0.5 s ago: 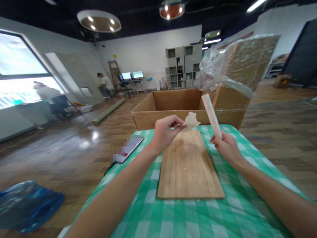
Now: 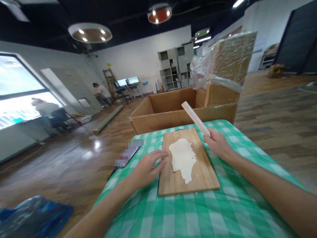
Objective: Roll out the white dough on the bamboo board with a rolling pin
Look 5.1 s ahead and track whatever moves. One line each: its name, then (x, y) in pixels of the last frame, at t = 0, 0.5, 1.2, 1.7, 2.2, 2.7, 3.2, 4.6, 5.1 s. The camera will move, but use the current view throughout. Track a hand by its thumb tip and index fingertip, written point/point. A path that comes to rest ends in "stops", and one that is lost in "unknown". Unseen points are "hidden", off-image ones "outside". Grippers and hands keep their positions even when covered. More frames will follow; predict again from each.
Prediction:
pale wooden rolling pin: (197, 121) (180, 149) (181, 145) (180, 137) (180, 135) (182, 141) (181, 148) (180, 133) (181, 133)
left hand: (167, 163)/(171, 160) (172, 182)/(181, 179) (175, 139)/(171, 133) (171, 134)/(170, 135) (170, 131)/(170, 133) (174, 138)/(172, 139) (178, 151)/(167, 141) (171, 123)/(166, 125) (171, 123)/(166, 125)
right hand: (205, 138)/(206, 139) (194, 153)/(196, 150) (184, 140)/(189, 136) unknown

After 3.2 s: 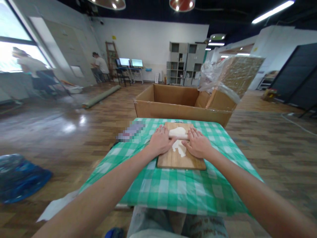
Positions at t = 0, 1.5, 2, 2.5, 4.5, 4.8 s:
pale wooden rolling pin: (179, 137) (178, 126) (179, 126) (179, 128) (177, 129) (178, 132)
left hand: (176, 138)/(168, 129) (172, 115)/(166, 116) (172, 115)/(167, 116) unknown
right hand: (183, 142)/(189, 131) (182, 115)/(183, 118) (183, 116)/(183, 115) (183, 124)/(180, 121) (181, 125)/(181, 124) (182, 129)/(186, 127)

